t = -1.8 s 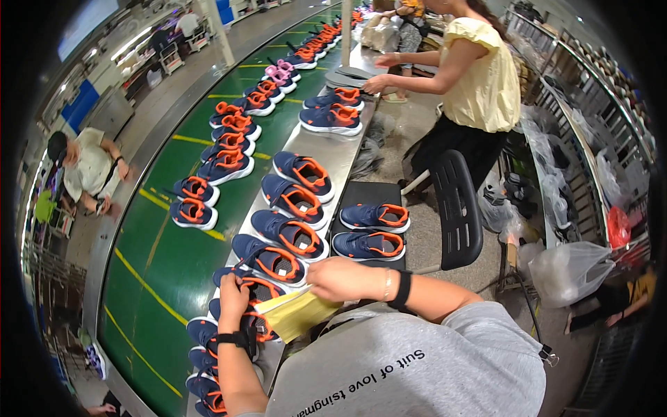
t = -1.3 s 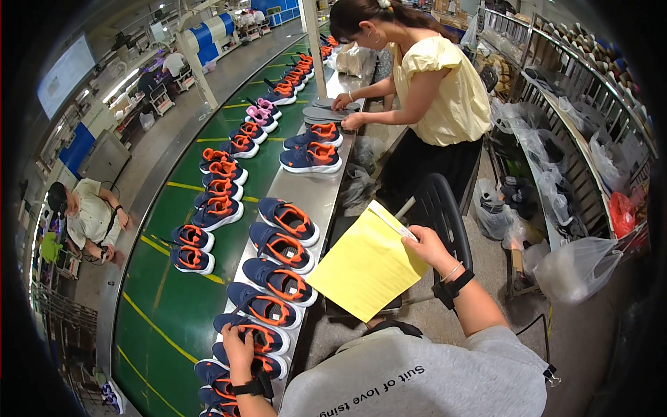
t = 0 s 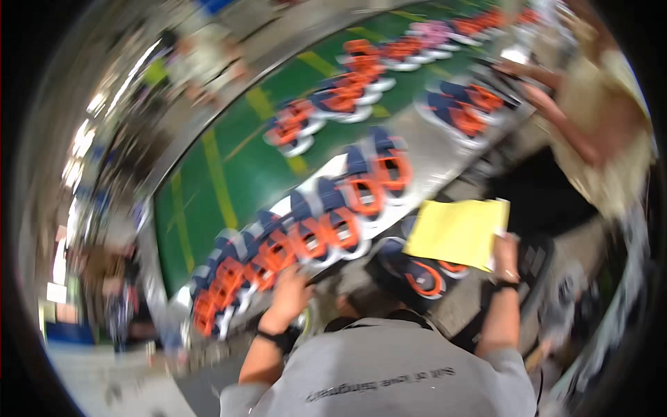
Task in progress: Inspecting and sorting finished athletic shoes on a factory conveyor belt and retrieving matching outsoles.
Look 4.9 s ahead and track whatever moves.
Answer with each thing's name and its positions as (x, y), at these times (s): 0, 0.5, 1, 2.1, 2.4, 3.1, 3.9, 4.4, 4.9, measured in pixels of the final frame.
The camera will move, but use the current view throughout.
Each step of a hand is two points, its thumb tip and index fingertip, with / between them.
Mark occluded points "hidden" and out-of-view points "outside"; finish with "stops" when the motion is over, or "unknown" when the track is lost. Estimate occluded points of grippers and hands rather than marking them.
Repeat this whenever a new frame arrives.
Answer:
yellow sticker sheet: (456, 232) (380, 174) (171, 249) hidden hidden (212, 282) stops
navy and orange sneaker: (241, 266) (241, 266) (241, 266) (241, 266) (241, 266) (241, 266) (241, 266) (241, 266) (259, 255)
navy and orange sneaker: (257, 248) (257, 248) (257, 248) (257, 248) (257, 248) (257, 248) (257, 248) (262, 241) (247, 240)
navy and orange sneaker: (266, 234) (266, 234) (266, 234) (266, 234) (266, 234) (266, 234) (266, 234) (277, 223) (261, 222)
navy and orange sneaker: (256, 262) (256, 262) (256, 262) (256, 262) (256, 262) (256, 262) (256, 262) (296, 218) (299, 196)
navy and orange sneaker: (286, 231) (286, 231) (286, 231) (286, 231) (286, 231) (286, 231) (286, 231) (312, 191) (311, 174)
left hand: (309, 289)/(308, 277) (332, 290)/(323, 246) (188, 271)/(189, 259) (228, 201)/(225, 198) (226, 201)/(224, 198) (331, 230)/(325, 218) (281, 244)/(272, 237) (307, 252)/(297, 250) (241, 265)/(235, 255)
right hand: (494, 237)/(489, 238) (357, 252)/(350, 242) (247, 279)/(237, 273) (397, 226)/(399, 221) (474, 177)/(479, 170) (435, 171)/(450, 169) (390, 207)/(386, 193) (342, 248)/(338, 235) (338, 222)/(333, 206)

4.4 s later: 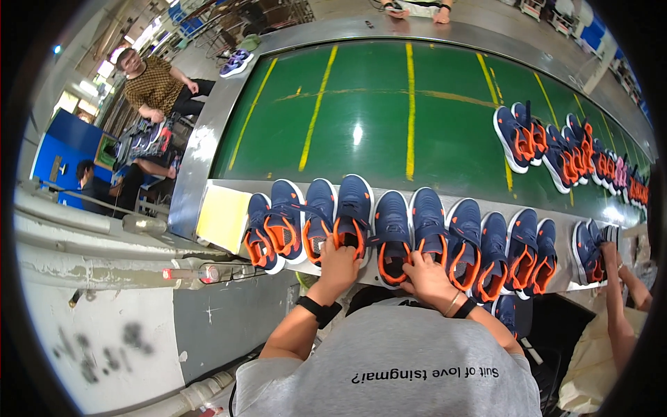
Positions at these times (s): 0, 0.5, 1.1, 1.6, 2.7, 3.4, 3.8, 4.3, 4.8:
navy and orange sneaker: (287, 221) (287, 218) (280, 161) (452, 216) (481, 271) (484, 259) (425, 195) (277, 215) (291, 205)
navy and orange sneaker: (261, 235) (261, 235) (261, 235) (261, 235) (261, 235) (261, 235) (261, 235) (261, 224) (261, 216)
navy and orange sneaker: (393, 238) (406, 211) stops
navy and orange sneaker: (428, 224) (443, 205) stops
left hand: (361, 263)/(352, 253) (277, 228)/(276, 213) (266, 172)/(264, 151) (446, 228)/(467, 210) (503, 242)/(504, 240) (505, 239)/(509, 222) (406, 220)/(397, 185) (264, 227)/(260, 210) (273, 217)/(266, 198)
right hand: (404, 288)/(407, 271) (416, 259)/(421, 240) (381, 236)/(391, 198) (452, 235)/(472, 198) (496, 283)/(491, 247) (498, 270)/(496, 236) (443, 233)/(456, 195) (415, 249)/(412, 239) (462, 258)/(462, 249)

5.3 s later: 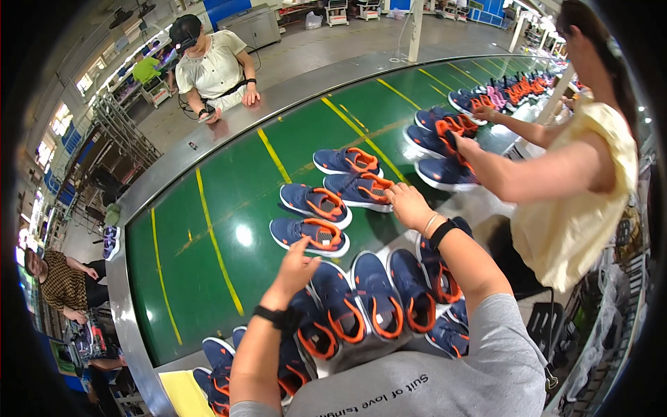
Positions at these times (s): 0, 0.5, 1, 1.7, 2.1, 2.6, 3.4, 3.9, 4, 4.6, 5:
navy and orange sneaker: (308, 237) (302, 220) (239, 221) (218, 233) (229, 223) (195, 279) (236, 303) stops
navy and orange sneaker: (315, 204) (318, 199) (258, 204) (252, 222) (258, 219) (215, 273) (241, 271) stops
navy and orange sneaker: (360, 192) (354, 191) (321, 179) (288, 223) (285, 218) (234, 247) (283, 257) stops
navy and orange sneaker: (347, 163) (346, 157) (338, 146) (299, 196) (303, 192) (261, 236) (304, 246) stops
left hand: (316, 262)/(307, 240) (345, 236)/(335, 216) (264, 245)/(268, 236) (257, 249)/(251, 245) (266, 250)/(253, 249) (198, 300)/(184, 294) (249, 297)/(235, 285) (234, 248)/(231, 248) (241, 244)/(238, 243) (297, 271)/(296, 265) (344, 325)/(333, 302)
right hand: (393, 206)/(387, 194) (370, 180)/(365, 168) (346, 177)/(349, 169) (319, 219)/(327, 216) (311, 228)/(321, 225) (237, 289)/(234, 278) (405, 267)/(405, 258) (464, 265)/(462, 261) (478, 248)/(477, 245) (491, 222)/(493, 222) (460, 268)/(473, 248)

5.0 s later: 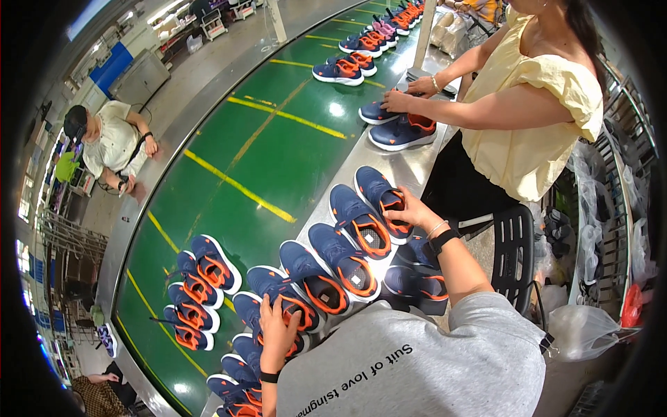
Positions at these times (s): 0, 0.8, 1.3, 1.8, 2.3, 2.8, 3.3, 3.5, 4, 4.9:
navy and orange sneaker: (188, 329) (188, 329) (188, 329) (188, 329) (188, 329) (188, 329) (194, 311) (189, 310) (180, 304) (177, 284)
navy and orange sneaker: (194, 308) (194, 308) (194, 308) (194, 308) (194, 308) (194, 308) (209, 286) (208, 283) (205, 282) (191, 274)
navy and orange sneaker: (199, 280) (199, 280) (199, 280) (199, 280) (199, 280) (199, 280) (199, 280) (199, 280) (197, 259) (353, 220)
navy and orange sneaker: (216, 264) (216, 264) (216, 264) (216, 264) (216, 264) (216, 264) (216, 264) (220, 247) (226, 235) (382, 198)
left hand: (296, 315)/(277, 299) (293, 312)/(280, 297) (302, 309)/(286, 290) (296, 313)/(282, 298) (301, 311)/(288, 297) (294, 310)/(278, 296) (226, 311)/(204, 300) (232, 303)/(205, 294) (242, 305)/(226, 302) (203, 283)/(193, 276)
right hand: (385, 215)/(394, 189) (377, 217)/(387, 187) (368, 217)/(379, 191) (389, 205)/(391, 195) (401, 235)/(399, 233) (364, 267)/(358, 254) (289, 273)/(271, 258) (262, 267)/(240, 254) (246, 270)/(234, 263) (391, 237)/(383, 232)

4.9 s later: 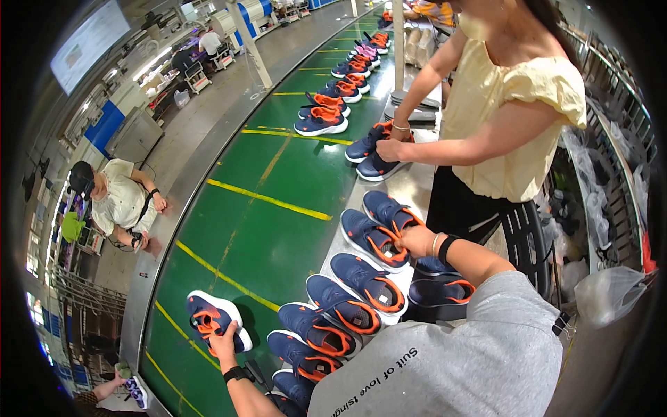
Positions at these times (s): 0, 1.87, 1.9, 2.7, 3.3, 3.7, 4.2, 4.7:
navy and orange sneaker: (212, 326) (344, 274) (345, 274) (339, 271) (337, 276) (341, 276) (387, 169) (387, 169)
navy and orange sneaker: (222, 317) (366, 236) (366, 236) (361, 231) (356, 235) (354, 220) (381, 151) (381, 151)
navy and orange sneaker: (394, 216) (392, 230) stops
left hand: (235, 325)/(224, 320) (366, 323)/(355, 307) (365, 326)/(353, 311) (366, 336)/(349, 324) (367, 339)/(348, 327) (367, 337)/(350, 325) (370, 330)/(355, 319) (369, 329)/(354, 316)
right hand: (409, 251)/(401, 248) (373, 284)/(354, 277) (373, 284)/(354, 277) (370, 281)/(349, 272) (368, 285)/(351, 278) (373, 280)/(355, 272) (393, 304)/(382, 301) (382, 314)/(365, 306)

